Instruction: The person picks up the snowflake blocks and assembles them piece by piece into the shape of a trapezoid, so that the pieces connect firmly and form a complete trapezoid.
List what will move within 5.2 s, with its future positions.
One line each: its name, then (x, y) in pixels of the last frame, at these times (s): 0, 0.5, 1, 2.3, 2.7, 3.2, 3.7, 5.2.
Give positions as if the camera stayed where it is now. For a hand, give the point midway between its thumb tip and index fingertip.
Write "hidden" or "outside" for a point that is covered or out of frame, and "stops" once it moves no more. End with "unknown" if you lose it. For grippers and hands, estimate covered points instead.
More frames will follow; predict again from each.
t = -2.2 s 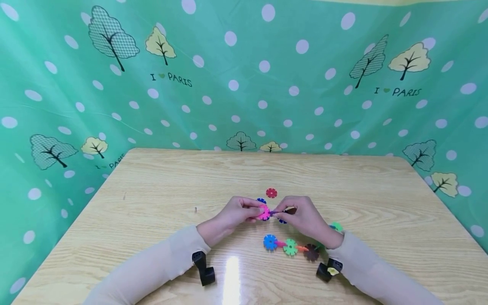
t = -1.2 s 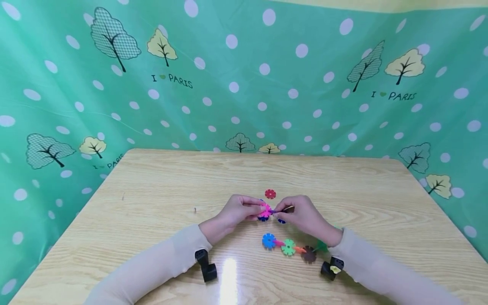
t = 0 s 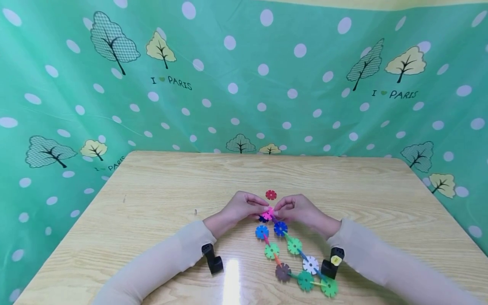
multicolored snowflake block chain: (294, 256) (295, 260) (296, 264) (278, 265) (279, 265) (273, 262) (272, 261) (267, 256)
pink snowflake block: (269, 213) (278, 214) (283, 217) (287, 217) (294, 217) (293, 217) (294, 215) (293, 213)
dark blue snowflake block: (261, 203) (261, 203) (261, 205) (272, 212) (282, 214) stops
left hand: (266, 209) (256, 200) (258, 205) (268, 214) (279, 214) (281, 219) stops
right hand: (273, 214) (278, 213) (283, 215) (287, 215) (292, 215) stops

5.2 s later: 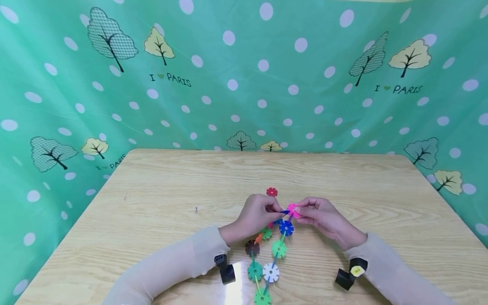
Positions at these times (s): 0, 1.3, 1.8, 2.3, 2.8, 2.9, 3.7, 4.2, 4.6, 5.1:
pink snowflake block: (294, 211) (300, 215) (302, 217) (306, 221) (306, 222) (305, 222) (303, 221) (304, 218) stops
dark blue snowflake block: (285, 212) (291, 217) (293, 219) (296, 221) (296, 222) (295, 222) (293, 220) stops
dark blue snowflake block: hidden (264, 214) (258, 211) (252, 208) (251, 206) (251, 206) (275, 212) (282, 218) stops
left hand: (282, 217) (264, 214) (258, 212) (251, 210) (249, 207) (249, 207) (271, 211) (278, 216) stops
right hand: (295, 211) (298, 213) (300, 214) (298, 215) (297, 220) stops

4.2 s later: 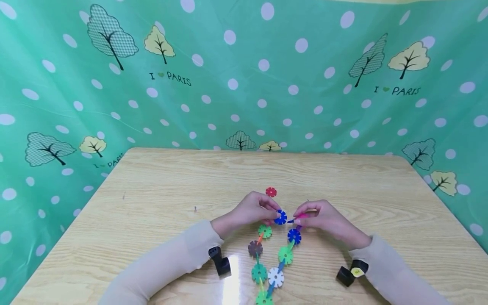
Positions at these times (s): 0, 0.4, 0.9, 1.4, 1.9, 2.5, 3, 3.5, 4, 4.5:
multicolored snowflake block chain: (271, 258) (270, 258) (268, 255) (268, 253) (267, 251) (264, 247) (260, 245) (262, 243) stops
left hand: (278, 216) (276, 217) (278, 216) (281, 216) (282, 215) (282, 215) (281, 213) (268, 191) stops

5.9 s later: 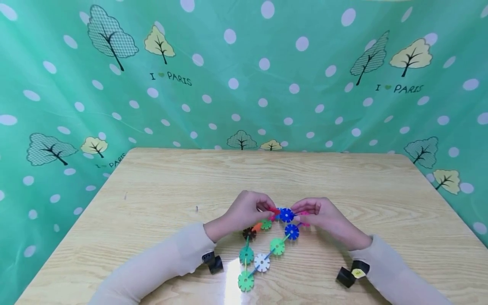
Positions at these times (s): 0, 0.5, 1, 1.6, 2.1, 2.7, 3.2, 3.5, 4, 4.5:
pink snowflake block: (305, 220) (307, 225) (308, 233) (308, 233) (311, 236) (314, 238) (312, 237) (314, 239) (312, 241) (309, 244)
dark blue snowflake block: (295, 217) (297, 219) (299, 228) (298, 227) (302, 231) (305, 232) (303, 232) (305, 234) (302, 234) (300, 239)
dark blue snowflake block: (286, 215) (287, 216) (289, 223) (288, 223) (293, 225) (296, 227) (294, 228) (295, 229) (293, 230) (291, 234)
red snowflake block: (274, 210) (277, 212) (278, 215) (279, 216) (283, 219) (285, 221) (284, 222) (286, 224) (282, 224) (281, 224)
left hand: (272, 215) (276, 216) (279, 220) (278, 223) (271, 215) (282, 209) (284, 213) (285, 216) (272, 214) (266, 211)
right hand: (292, 215) (292, 213) (287, 218) (286, 219) (291, 222) (294, 223) (291, 224) (293, 225) (289, 224) (281, 229)

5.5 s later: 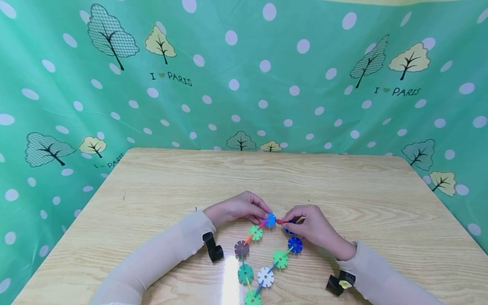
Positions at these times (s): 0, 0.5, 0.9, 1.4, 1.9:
multicolored snowflake block chain: (265, 253) (261, 250) (263, 250) (266, 233) (274, 213)
pink snowflake block: (307, 242) (306, 240) (307, 241) (311, 237) (313, 230)
dark blue snowflake block: hidden hidden hidden (303, 229) (307, 219)
dark blue snowflake block: (289, 231) (289, 232) (290, 232) (295, 223) (300, 212)
red snowflake block: (281, 222) (280, 222) (282, 221) (289, 212) (297, 201)
left hand: (266, 217) (268, 216) (271, 216) (256, 195) (248, 211)
right hand: (279, 227) (277, 226) (278, 225) (286, 216) (294, 204)

